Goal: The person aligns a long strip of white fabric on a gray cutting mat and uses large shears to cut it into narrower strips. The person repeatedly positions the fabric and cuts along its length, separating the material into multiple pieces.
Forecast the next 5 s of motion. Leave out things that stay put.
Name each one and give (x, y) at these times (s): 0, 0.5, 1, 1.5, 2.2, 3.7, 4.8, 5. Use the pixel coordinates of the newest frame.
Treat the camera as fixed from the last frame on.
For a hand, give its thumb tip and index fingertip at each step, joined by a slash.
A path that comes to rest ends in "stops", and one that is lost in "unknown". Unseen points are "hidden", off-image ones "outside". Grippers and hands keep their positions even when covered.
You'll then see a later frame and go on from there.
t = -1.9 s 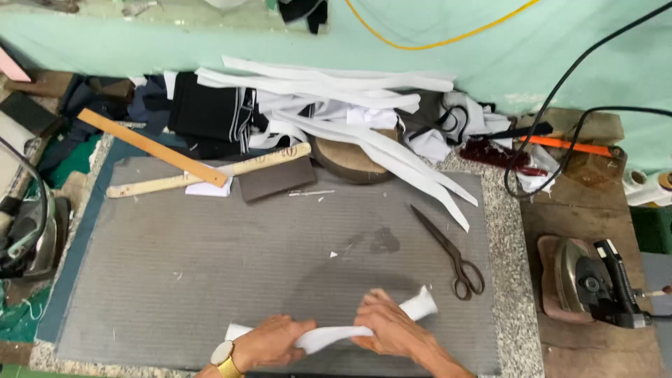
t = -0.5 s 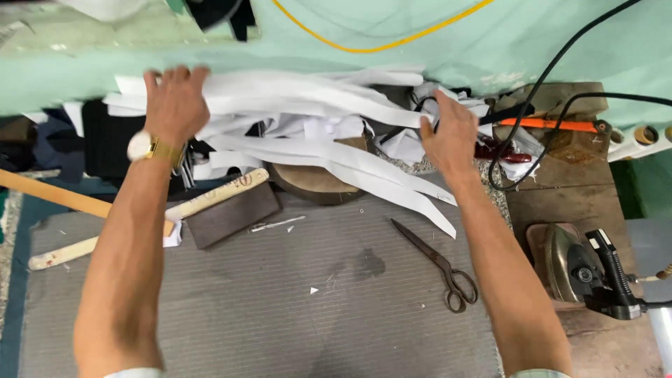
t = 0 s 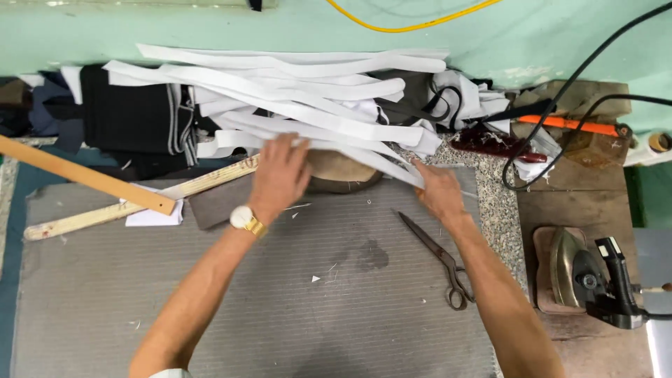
long tapered white layered fabric strip: (331, 145) (381, 228) (254, 279) (228, 319) (278, 308) (297, 303) (232, 280) (243, 293)
left hand: (309, 165)/(310, 141) (339, 207)/(350, 186) (261, 310)/(265, 301) (245, 333)/(240, 327) (200, 359)/(165, 372) (258, 375)/(264, 367) (309, 336)/(298, 318) (313, 336)/(314, 308)
right hand: (417, 186)/(412, 164) (456, 240)/(437, 223) (393, 308)/(384, 283) (342, 361)/(341, 336) (392, 329)/(393, 303) (424, 282)/(428, 261) (364, 347)/(362, 332) (368, 354)/(361, 340)

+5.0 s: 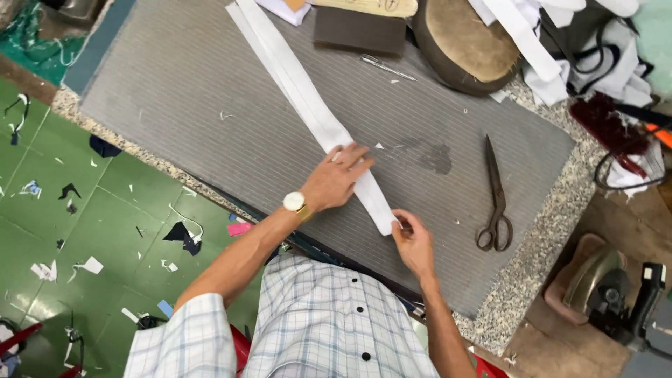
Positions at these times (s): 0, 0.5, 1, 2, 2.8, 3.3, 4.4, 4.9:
long tapered white layered fabric strip: (317, 116) (419, 166) (304, 104) (318, 150) (319, 154) (325, 157) stops
left hand: (354, 185)/(373, 159) (426, 161)/(429, 162) (233, 35)/(235, 18) (360, 194)/(366, 167) (359, 200)/(370, 191) (360, 198)/(370, 190) (273, 133)/(270, 107) (274, 133)/(271, 108)
right hand: (394, 223)/(394, 211) (468, 224)/(509, 163) (386, 229)/(381, 221) (478, 211)/(487, 203) (422, 231)/(425, 228) (434, 232)/(432, 232) (432, 226)/(429, 233) (433, 222)/(429, 232)

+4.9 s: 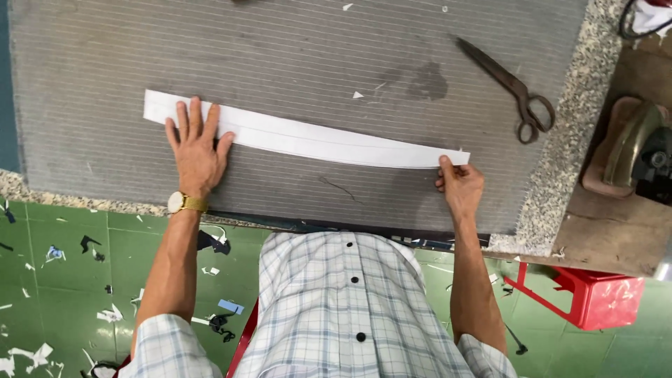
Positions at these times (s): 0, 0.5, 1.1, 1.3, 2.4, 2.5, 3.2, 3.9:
long tapered white layered fabric strip: (304, 141) (306, 140) (309, 139) (311, 138) (305, 139) (305, 138) (305, 138) (291, 135)
large dark metal shears: (512, 85) (512, 85) (512, 85) (512, 85) (512, 85) (512, 85) (510, 85) (510, 128)
left hand: (235, 133)/(218, 106) (237, 135)/(218, 106) (236, 133)/(218, 104) (237, 133)/(219, 104) (400, 181)/(407, 156) (402, 184)/(410, 159) stops
right hand: (442, 157)/(442, 169) (438, 157)/(443, 168) (438, 166)/(443, 171) (438, 163)/(442, 172) (437, 161)/(444, 170) (437, 162)/(448, 163) (529, 137)/(529, 122) (509, 176)/(522, 149)

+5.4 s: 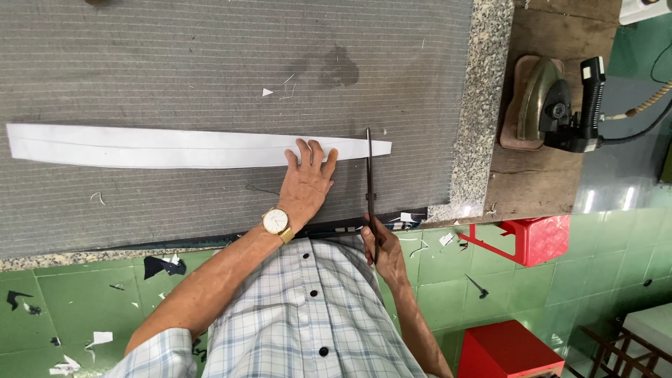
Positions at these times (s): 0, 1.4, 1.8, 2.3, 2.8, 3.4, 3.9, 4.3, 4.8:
long tapered white layered fabric strip: (200, 149) (231, 151) (251, 150) (250, 147) (254, 146) (253, 146) stops
large dark metal shears: (371, 195) (455, 165) (440, 142) (425, 131) (417, 128) stops
left hand: (329, 182)/(332, 153) (355, 149)/(340, 152) (353, 147)/(336, 147) stops
right hand: (366, 229)/(364, 217) (485, 175)/(471, 179) (477, 148)/(461, 150) (465, 140)/(449, 129) (460, 139)/(445, 124) (453, 147)/(437, 131) stops

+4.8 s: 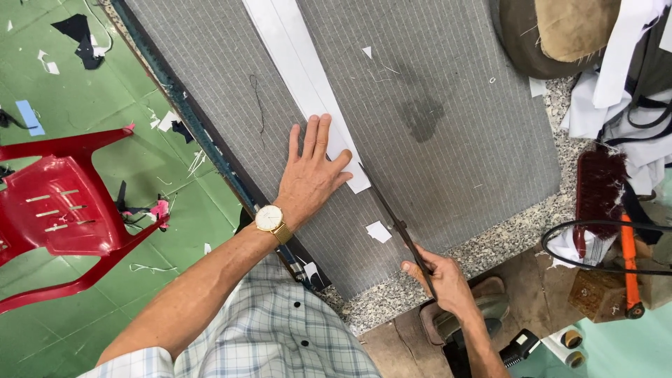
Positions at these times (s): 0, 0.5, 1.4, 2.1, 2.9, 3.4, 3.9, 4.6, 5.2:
long tapered white layered fabric strip: (295, 57) (294, 57) (293, 55) (291, 46) (287, 39) outside outside outside (274, 8)
large dark metal shears: (400, 227) (400, 226) (391, 216) (389, 215) (382, 207) (384, 204) (385, 207) (383, 208) (380, 204)
left hand: (351, 172)/(342, 155) (352, 174)/(327, 158) (352, 174)/(328, 157) (351, 174)/(329, 156) (350, 173)/(330, 151) (334, 146)/(326, 119) (333, 156)/(318, 101) (335, 153)/(319, 101) (335, 154)/(308, 115)
right hand: (407, 272)/(407, 247) (406, 265)/(405, 243) (399, 257)/(400, 234) (394, 254)/(397, 232) (388, 245)/(391, 225) stops

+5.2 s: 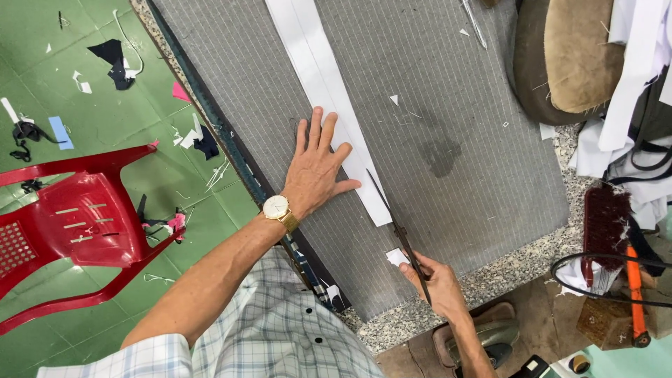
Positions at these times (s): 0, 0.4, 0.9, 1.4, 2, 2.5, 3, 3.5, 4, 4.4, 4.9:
long tapered white layered fabric strip: (314, 63) (314, 64) (314, 63) (314, 64) (313, 64) (315, 63) (314, 59) (305, 43) (309, 53) stops
large dark metal shears: (398, 232) (395, 225) (396, 225) (391, 215) (388, 210) (383, 201) (383, 200) (384, 201) (383, 200) (377, 194) (377, 193)
left hand: (360, 187)/(339, 154) (361, 188)/(340, 155) (362, 188)/(341, 154) (354, 172)/(342, 155) (347, 173)/(344, 154) (344, 175)/(344, 155) (339, 156)/(337, 149) (335, 140)/(328, 119) (333, 140)/(315, 116) stops
right hand: (404, 271)/(409, 251) (397, 264)/(402, 245) (400, 263)/(408, 247) (396, 251)/(397, 235) (392, 251)/(391, 239) (386, 237)/(390, 224) (385, 239)/(389, 228) (384, 237)/(395, 219) (383, 241)/(394, 222) (384, 240)/(385, 219) (378, 239)/(382, 219)

